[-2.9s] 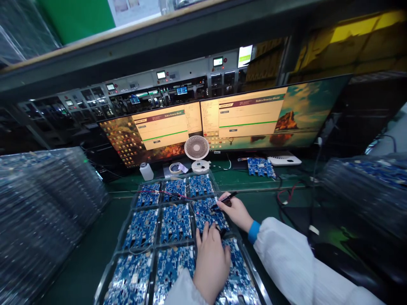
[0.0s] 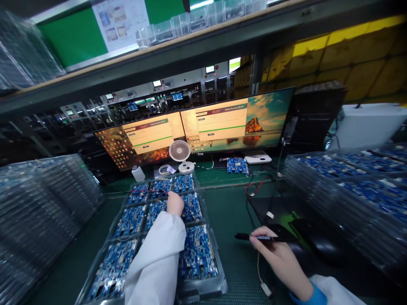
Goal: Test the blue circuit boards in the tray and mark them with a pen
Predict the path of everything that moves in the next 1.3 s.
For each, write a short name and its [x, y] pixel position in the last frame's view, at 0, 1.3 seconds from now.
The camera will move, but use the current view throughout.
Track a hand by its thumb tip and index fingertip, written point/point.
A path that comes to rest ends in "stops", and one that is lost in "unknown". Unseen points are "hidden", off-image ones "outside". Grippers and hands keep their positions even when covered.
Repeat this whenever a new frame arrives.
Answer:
black marker pen: [264, 238] [229, 254]
black pen cap: [242, 236] [221, 226]
red and black power cable: [155, 192] [95, 245]
left hand: [181, 196]/[176, 195] outside/[62, 303]
right hand: [251, 237]/[252, 240] [221, 260]/[219, 250]

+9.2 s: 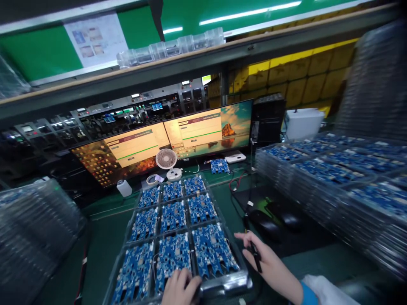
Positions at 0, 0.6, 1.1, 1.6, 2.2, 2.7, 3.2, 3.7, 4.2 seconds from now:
black marker pen: [254, 251] [253, 230] [243, 220] [211, 219] [229, 207] [224, 208] [219, 215] [220, 213] [224, 212]
black pen cap: [246, 224] [254, 212] [246, 201] [208, 209] [234, 189] [226, 194] [216, 201] [218, 199] [225, 197]
red and black power cable: [237, 197] [237, 197] [237, 197] [226, 198] [214, 201] [216, 213] [214, 222] [216, 216] [216, 217]
gray USB cable with yellow band: hidden [274, 293] [243, 244] [222, 210] [212, 207] [202, 207] [184, 179] stops
right hand: [244, 248]/[248, 249] [257, 244]/[249, 236] [242, 231]/[235, 224] [221, 238]/[208, 233] [224, 208]/[222, 206] [218, 214]/[215, 214] [223, 219]/[212, 220] [222, 217]/[213, 219] [225, 215]/[215, 215]

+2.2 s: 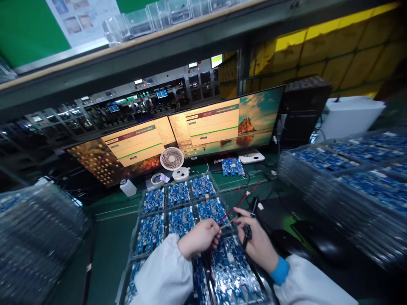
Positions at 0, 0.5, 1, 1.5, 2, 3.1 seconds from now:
black marker pen: [249, 229] [239, 224] [232, 230] [234, 229] [240, 229] [235, 230]
black pen cap: [254, 206] [242, 207] [229, 212] [231, 211] [240, 211] [233, 211]
red and black power cable: [228, 215] [229, 227] [227, 236] [229, 231] [229, 232] [217, 192]
gray USB cable with yellow band: [226, 225] [214, 223] [192, 182] [194, 180] [194, 181] [198, 177]
left hand: [218, 226]/[219, 235] [210, 228]/[205, 232] [175, 195]/[178, 194] [180, 191]/[181, 189] [180, 192]/[182, 185] [182, 181]/[184, 180]
right hand: [241, 228]/[240, 227] [232, 231]/[229, 231] [237, 236]/[224, 236] [237, 235]/[225, 236] [241, 232]/[228, 231] [237, 236]/[225, 235]

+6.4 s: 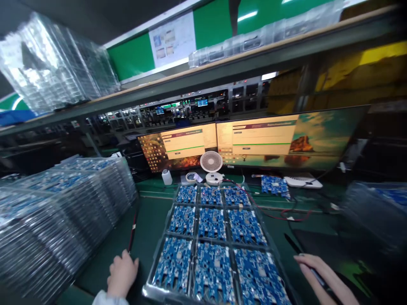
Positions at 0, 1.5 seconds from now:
red and black power cable: [134, 230] [167, 208]
left hand: [132, 255]/[129, 253] [192, 213]/[194, 214]

